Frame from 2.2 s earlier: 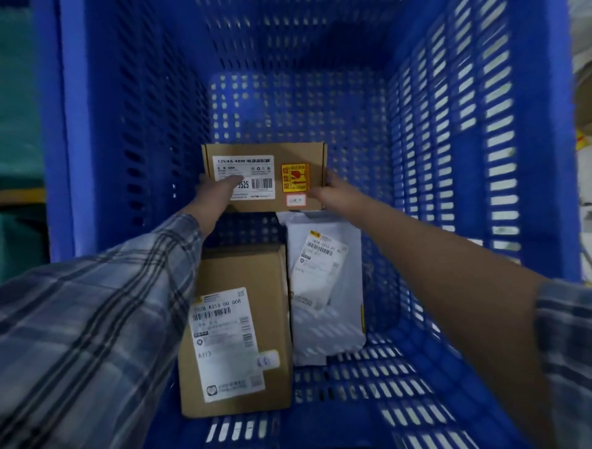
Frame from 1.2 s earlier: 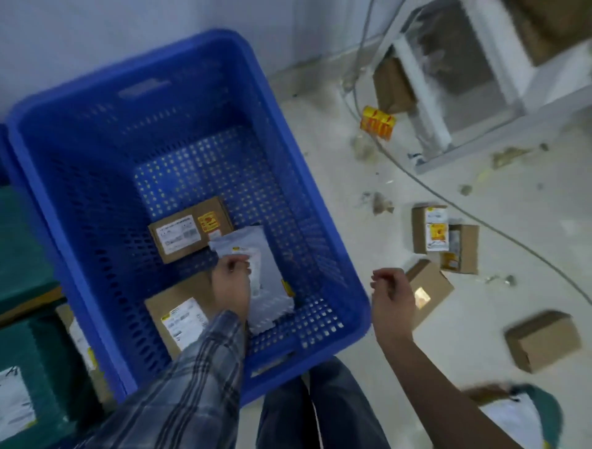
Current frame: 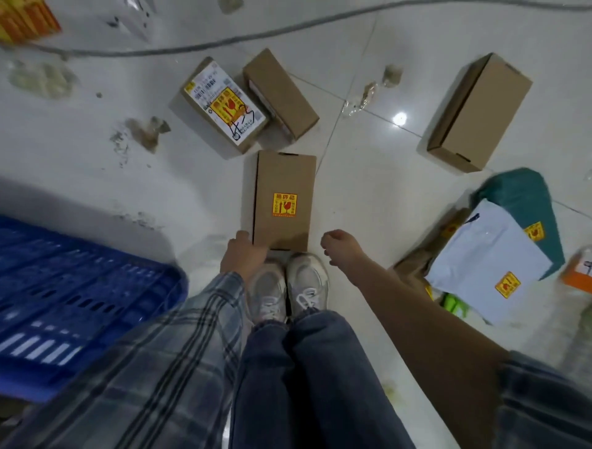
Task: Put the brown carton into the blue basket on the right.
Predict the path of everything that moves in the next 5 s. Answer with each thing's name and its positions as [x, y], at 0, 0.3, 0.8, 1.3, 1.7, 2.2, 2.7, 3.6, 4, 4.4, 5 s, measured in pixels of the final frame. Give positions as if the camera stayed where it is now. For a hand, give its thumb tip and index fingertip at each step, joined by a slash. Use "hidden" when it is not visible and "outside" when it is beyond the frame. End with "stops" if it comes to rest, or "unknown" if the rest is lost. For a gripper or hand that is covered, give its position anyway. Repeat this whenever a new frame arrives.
brown power adapter carton with fragile sticker: [284, 201] [285, 198] [278, 202] [262, 230] [227, 242] outside outside outside outside outside outside
left hand: [266, 245]/[248, 233] [270, 231]/[267, 220] [261, 255]/[246, 207] [245, 232]/[226, 213] [112, 259]/[143, 240] outside outside outside outside outside outside
right hand: [322, 239]/[319, 239] [298, 237]/[304, 232] [287, 234]/[299, 236] [325, 228]/[337, 230] [323, 233]/[322, 204] [78, 288]/[100, 236] outside outside outside outside [57, 369]/[35, 380]

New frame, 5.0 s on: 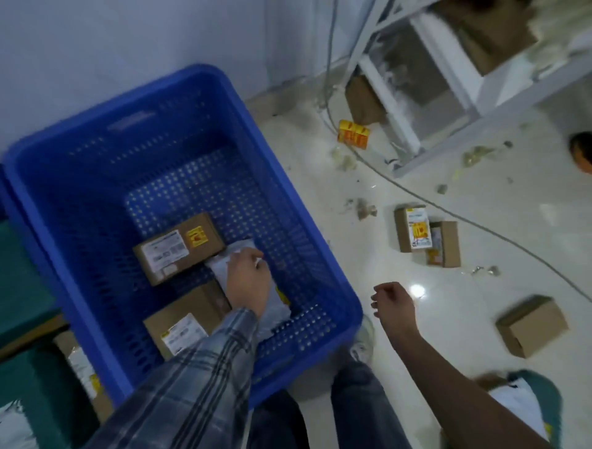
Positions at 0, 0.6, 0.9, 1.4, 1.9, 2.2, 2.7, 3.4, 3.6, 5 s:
small brown carton marked 4-3: [413, 228] [413, 228] [413, 228] [413, 228] [416, 224] [409, 233] [446, 235] [456, 221] [432, 222] [257, 315]
left hand: [258, 256]/[260, 253] [366, 261]/[357, 260] [398, 267]/[385, 258] [410, 261]/[395, 259] [414, 240]/[399, 239] [422, 240]/[407, 240] [454, 239]/[439, 232] [479, 220]/[447, 220] [437, 231]/[420, 226] [251, 333]/[228, 308]
right hand: [379, 295]/[374, 293] [449, 324]/[444, 327] [469, 316]/[466, 318] [450, 277]/[443, 274] [428, 243]/[432, 238] [420, 245]/[422, 246] [466, 244]/[459, 245] [484, 231]/[465, 229] [460, 233]/[442, 230] [272, 319]/[268, 315]

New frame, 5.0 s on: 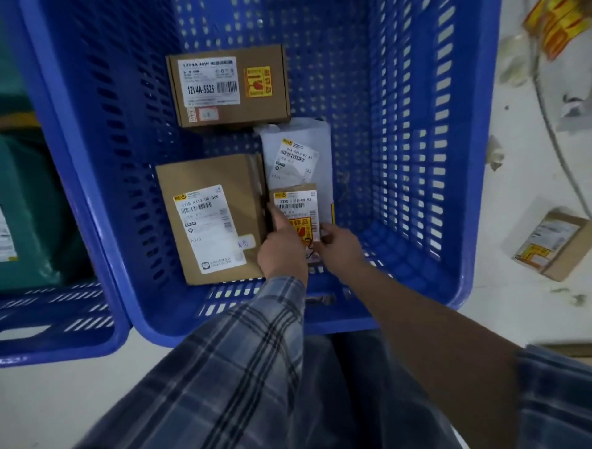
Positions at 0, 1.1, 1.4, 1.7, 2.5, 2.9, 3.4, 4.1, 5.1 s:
small brown carton with shipping label: [553, 244] [553, 244] [553, 244] [553, 244] [558, 245] outside outside [590, 272] [361, 191]
left hand: [284, 244]/[267, 200] [453, 158]/[467, 171] [534, 191]/[532, 203] [542, 301]/[540, 307] [508, 265]/[495, 268] outside outside [588, 279]/[583, 262] [360, 210]/[360, 201]
right hand: [315, 239]/[309, 230] [544, 274]/[545, 274] [580, 338]/[586, 340] outside [548, 266]/[565, 269] outside outside outside [374, 211]/[398, 186]

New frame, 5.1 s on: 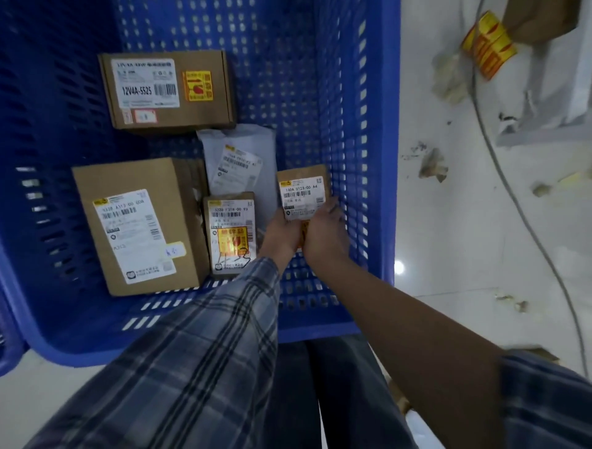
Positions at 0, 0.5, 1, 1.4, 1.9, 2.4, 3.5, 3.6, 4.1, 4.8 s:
small brown carton with shipping label: [304, 199] [304, 205] [304, 212] stops
plain brown power adapter carton: [517, 371] [517, 371] [517, 371] [517, 371] [517, 371] [517, 371] [518, 369] [520, 369] [549, 403] outside

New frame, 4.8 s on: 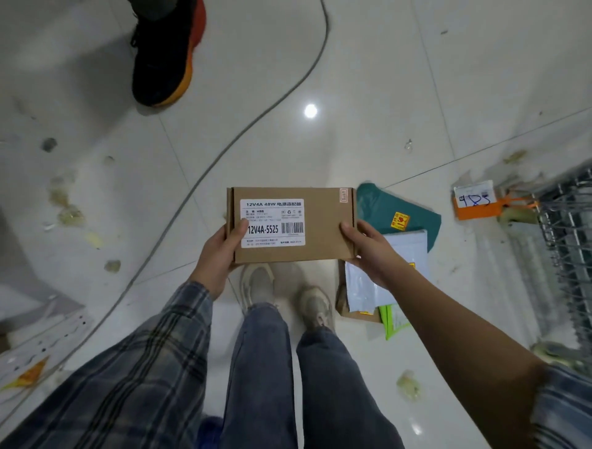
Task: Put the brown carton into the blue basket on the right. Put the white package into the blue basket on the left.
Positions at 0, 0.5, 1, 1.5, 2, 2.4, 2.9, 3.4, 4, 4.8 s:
plain brown power adapter carton: [291, 225] [277, 278] [253, 390] outside outside outside outside outside stops
left hand: [247, 220]/[255, 218] [227, 308]/[231, 295] outside/[205, 446] outside outside outside outside outside outside outside
right hand: [341, 226]/[341, 221] [330, 272]/[330, 255] [296, 379]/[290, 353] outside outside outside outside outside outside outside

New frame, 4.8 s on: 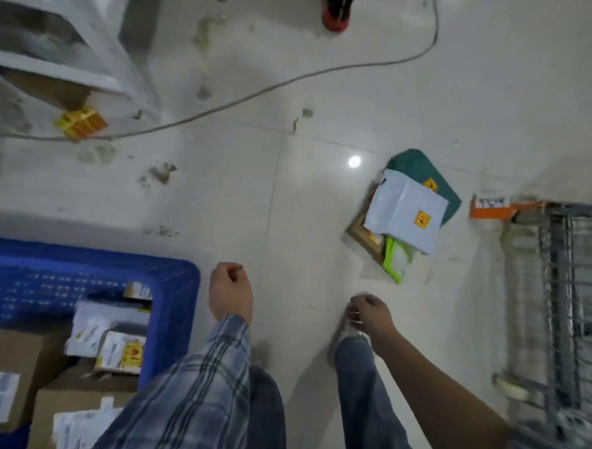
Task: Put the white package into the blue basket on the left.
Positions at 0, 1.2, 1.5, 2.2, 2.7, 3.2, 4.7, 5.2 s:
white plastic package with fragile stickers: [406, 211] [412, 210] [402, 211] [467, 195] [449, 224] [460, 213] outside outside
left hand: [234, 273]/[239, 269] [402, 227]/[393, 216] [404, 228]/[397, 217] [482, 213]/[463, 197] [466, 207]/[445, 207] [420, 188]/[423, 190] outside outside
right hand: [353, 301]/[351, 304] [437, 248]/[439, 252] [426, 237]/[425, 245] [460, 230]/[458, 228] [512, 238]/[494, 238] [509, 229]/[476, 225] outside outside

